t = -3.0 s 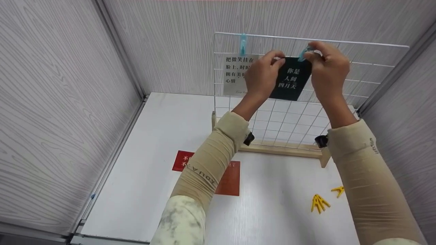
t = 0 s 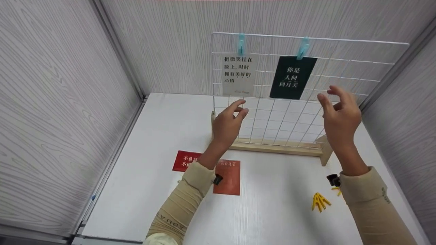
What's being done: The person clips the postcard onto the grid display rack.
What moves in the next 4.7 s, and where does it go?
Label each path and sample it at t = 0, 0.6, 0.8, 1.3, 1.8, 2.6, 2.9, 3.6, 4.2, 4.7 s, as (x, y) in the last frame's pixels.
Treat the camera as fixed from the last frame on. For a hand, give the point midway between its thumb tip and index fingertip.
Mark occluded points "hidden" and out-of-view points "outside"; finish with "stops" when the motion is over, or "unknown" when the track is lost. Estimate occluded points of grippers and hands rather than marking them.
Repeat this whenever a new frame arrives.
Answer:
orange postcard: (228, 177) (228, 177) (228, 177) (228, 177) (228, 177) (227, 177) (227, 177) (227, 178) (231, 178) (236, 179)
left hand: (244, 102) (232, 140) (229, 146) (222, 155) (216, 156) (217, 157) (218, 157) (216, 155) (219, 154) (226, 155)
right hand: (321, 88) (319, 129) (321, 141) (327, 162) (327, 176) (323, 196) (320, 199) (323, 200) (327, 197) (328, 193)

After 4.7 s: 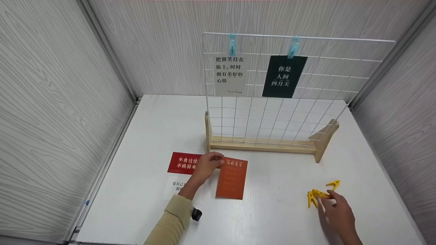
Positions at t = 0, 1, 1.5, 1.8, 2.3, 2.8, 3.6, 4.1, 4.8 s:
orange postcard: (232, 178) (247, 171) (259, 167) (264, 162) (272, 153) (281, 142) (295, 128) (304, 118) (317, 103)
yellow clothespin: (320, 195) (314, 180) (317, 173) (317, 167) (319, 152) (318, 138) (323, 118) (329, 109) (340, 94)
left hand: (221, 155) (237, 150) (249, 146) (254, 143) (261, 135) (270, 124) (284, 109) (293, 99) (306, 83)
right hand: (322, 190) (317, 173) (317, 165) (318, 160) (319, 145) (315, 132) (322, 113) (330, 103) (342, 86)

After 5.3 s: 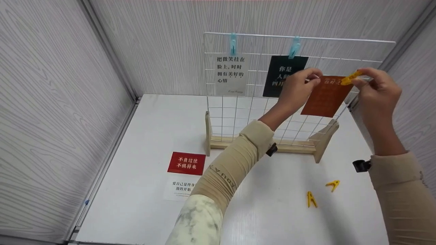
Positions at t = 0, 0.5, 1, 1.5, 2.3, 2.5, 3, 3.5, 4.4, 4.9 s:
orange postcard: (326, 96) (333, 85) (337, 80) stops
yellow clothespin: (350, 78) (358, 64) (360, 55) (359, 54) stops
left hand: (318, 75) (327, 63) (330, 60) (330, 59) (330, 59) (329, 58) (328, 58) (315, 74) (270, 121) (245, 136)
right hand: (353, 71) (360, 55) (364, 47) (361, 45) (359, 40) (359, 41) (361, 41) (368, 50) (351, 120) (340, 148)

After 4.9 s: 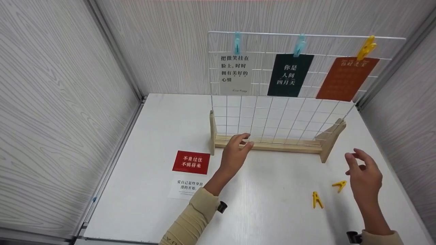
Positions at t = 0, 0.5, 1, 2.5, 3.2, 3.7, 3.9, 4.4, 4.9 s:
left hand: (249, 135) (221, 142) (194, 145) (178, 147) stops
right hand: (346, 148) (330, 172) (323, 186) (311, 195) stops

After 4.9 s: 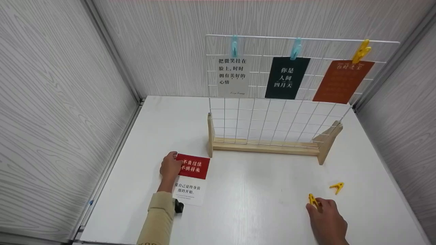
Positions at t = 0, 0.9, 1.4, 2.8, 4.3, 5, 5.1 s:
red postcard: (191, 166) (189, 163) (190, 162) (215, 163) (240, 147) (243, 138) (243, 137)
yellow clothespin: (313, 201) (314, 200) (311, 198) (298, 194) (264, 151) (257, 137) (256, 136)
left hand: (176, 153) (172, 149) (172, 147) (195, 149) (221, 136) (223, 127) (223, 126)
right hand: (308, 198) (313, 198) (310, 190) (294, 185) (262, 146) (254, 130) (253, 129)

